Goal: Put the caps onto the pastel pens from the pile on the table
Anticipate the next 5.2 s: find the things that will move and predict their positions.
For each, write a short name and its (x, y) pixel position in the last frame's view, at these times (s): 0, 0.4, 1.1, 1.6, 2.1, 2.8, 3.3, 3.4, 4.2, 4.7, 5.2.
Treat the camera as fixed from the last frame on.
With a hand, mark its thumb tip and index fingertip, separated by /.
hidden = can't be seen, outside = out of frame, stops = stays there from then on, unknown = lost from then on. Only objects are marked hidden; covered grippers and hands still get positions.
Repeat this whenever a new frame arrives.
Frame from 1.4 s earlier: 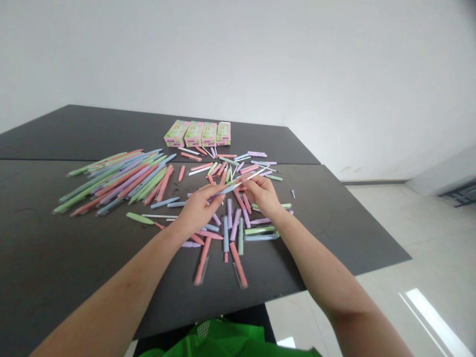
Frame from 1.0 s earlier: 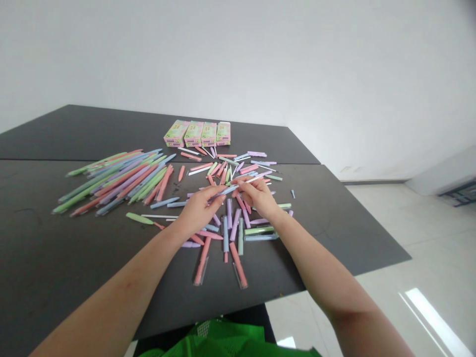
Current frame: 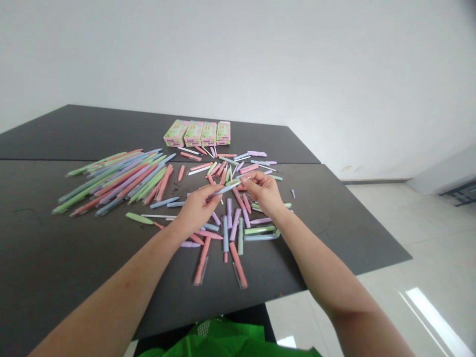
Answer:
blue pen barrel: (224, 189) (224, 192) (224, 193) (225, 193) (222, 192) hidden hidden hidden (192, 176) (178, 186) (178, 192)
white ink refill: (237, 183) (235, 186) (233, 187) (237, 185) (236, 182) (234, 181) (244, 190) (239, 190) (208, 163) (193, 179) (192, 184)
left hand: (221, 196)/(226, 188) (222, 196)/(229, 188) (221, 199)/(231, 188) (223, 198)/(230, 189) (220, 198)/(229, 187) (215, 196)/(227, 182) (225, 203)/(237, 190) (223, 201)/(235, 188) (195, 178)/(204, 167) (184, 190)/(187, 184) (183, 193)/(187, 189)
right hand: (242, 179)/(242, 181) (240, 180)/(241, 183) (237, 182)/(239, 188) (250, 171)/(240, 177) (228, 185)/(223, 185) unknown

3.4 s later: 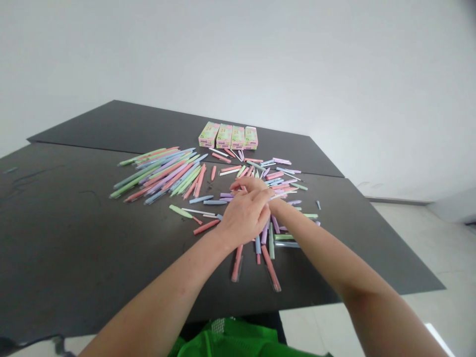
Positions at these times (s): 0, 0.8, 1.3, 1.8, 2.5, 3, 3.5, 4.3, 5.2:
blue pen barrel: hidden (235, 177) (216, 184) (215, 190) (216, 189) (214, 186) (201, 180) (190, 176) (199, 183)
white ink refill: (280, 195) (252, 166) (230, 179) (229, 184) (228, 184) (226, 179) (215, 171) (202, 167) (208, 174)
pink pen cap: (237, 263) (237, 263) (237, 263) (237, 263) (238, 260) (241, 223) hidden hidden (246, 218)
green pen grip section: (181, 211) (181, 211) hidden hidden hidden hidden hidden (217, 208) (229, 204)
left hand: (264, 204)/(275, 193) (239, 180)/(245, 170) (222, 189)/(223, 183) (222, 192)/(223, 187) (222, 192)/(223, 187) (220, 189)/(220, 186) (209, 180)/(211, 176) (200, 176)/(199, 173) (205, 183)/(203, 181)
right hand: (236, 192)/(231, 190) (252, 195)/(246, 194) (235, 236)/(234, 214) (246, 211)/(243, 205) (248, 248)/(237, 249) (252, 221)/(248, 219) (205, 211)/(205, 202) (225, 206)/(221, 204) (248, 196)/(240, 188)

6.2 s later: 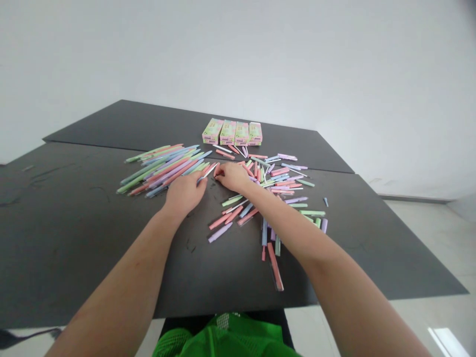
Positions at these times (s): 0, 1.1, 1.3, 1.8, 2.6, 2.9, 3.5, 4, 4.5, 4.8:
blue pen barrel: (201, 179) (229, 199) (229, 201) (229, 201) (230, 202) (232, 202) (231, 197) (230, 194) stops
white ink refill: (210, 171) (245, 194) (245, 195) (244, 197) (245, 200) (246, 200) (246, 196) (245, 192) stops
blue pen grip section: hidden hidden hidden hidden hidden hidden hidden hidden (251, 201) (271, 187)
left hand: (205, 179)/(204, 177) (238, 200)/(242, 199) (238, 201)/(241, 199) (239, 202)/(241, 201) (239, 204)/(243, 200) (240, 205)/(243, 196) (238, 200)/(237, 196) (236, 197)/(235, 193) stops
right hand: (217, 177)/(218, 176) (260, 191)/(256, 189) (260, 192)/(256, 191) (259, 196)/(254, 195) (257, 199)/(252, 198) (256, 200)/(252, 198) (257, 197)/(254, 192) (252, 206)/(244, 206) (259, 204)/(257, 203) (275, 190)/(272, 188)

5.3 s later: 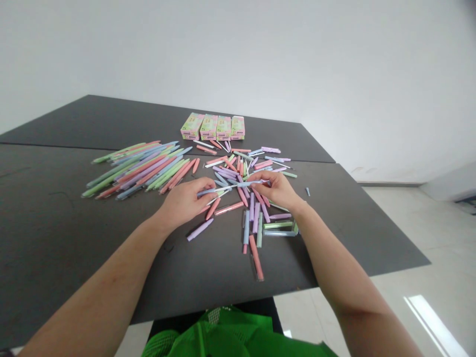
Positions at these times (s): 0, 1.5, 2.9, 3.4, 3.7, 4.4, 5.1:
blue pen barrel: (207, 191) (215, 195) stops
blue pen grip section: (249, 183) (237, 192) (237, 193) (236, 194) stops
left hand: (214, 194)/(213, 191) (220, 198)/(221, 194) stops
right hand: (251, 186)/(248, 184) (239, 195)/(236, 192) (238, 195)/(236, 193) (235, 195)/(233, 195) (235, 191)/(241, 206) (238, 189)/(240, 204) (235, 197)/(236, 195)

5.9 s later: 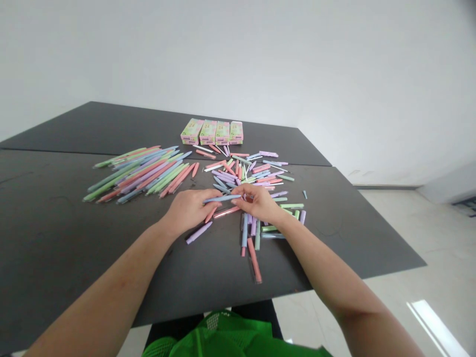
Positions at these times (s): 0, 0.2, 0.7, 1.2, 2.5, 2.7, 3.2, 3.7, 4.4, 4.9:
blue pen barrel: (213, 200) (215, 200) (199, 186) hidden hidden hidden hidden hidden hidden hidden
blue pen grip section: (231, 197) (228, 199) (213, 181) hidden hidden hidden hidden hidden hidden hidden
small blue end plug: (305, 194) (305, 194) (305, 194) (305, 194) (305, 194) (305, 194) (305, 194) (299, 193) (292, 192) (278, 175)
left hand: (218, 202)/(221, 197) (218, 203)/(221, 198) (203, 189)/(201, 185) (163, 174)/(165, 164) (206, 192)/(212, 191) (208, 191)/(213, 188) (212, 196)/(217, 194) (211, 197)/(216, 196) stops
right hand: (233, 201)/(232, 197) (234, 200)/(234, 201) (246, 181)/(243, 182) (253, 181)/(251, 183) (234, 178)/(238, 181) (244, 167)/(241, 178) (243, 192)/(240, 190) (287, 175)/(285, 176) (292, 191)/(295, 196) (273, 180)/(265, 182)

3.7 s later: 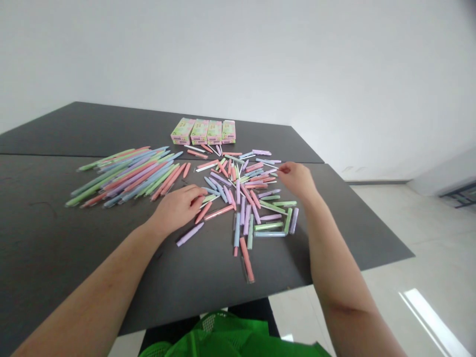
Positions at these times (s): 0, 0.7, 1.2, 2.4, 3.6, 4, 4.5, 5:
small blue end plug: (291, 191) (284, 190) (268, 174) hidden hidden hidden hidden hidden
blue pen cap: (237, 229) (237, 229) (237, 229) (237, 229) (235, 234) (236, 232) (229, 203) (229, 194)
left hand: (203, 198)/(208, 197) (202, 198)/(207, 198) (203, 198)/(207, 199) (202, 198)/(207, 198) (230, 227)/(241, 229) (230, 224)/(236, 227) (228, 204)/(230, 201) (217, 192)/(221, 188)
right hand: (279, 173)/(277, 174) (285, 189)/(288, 194) (265, 179)/(257, 181) (280, 183)/(280, 185) (282, 173)/(282, 171) (274, 174)/(273, 171) (233, 203)/(240, 212) (238, 199)/(232, 198)

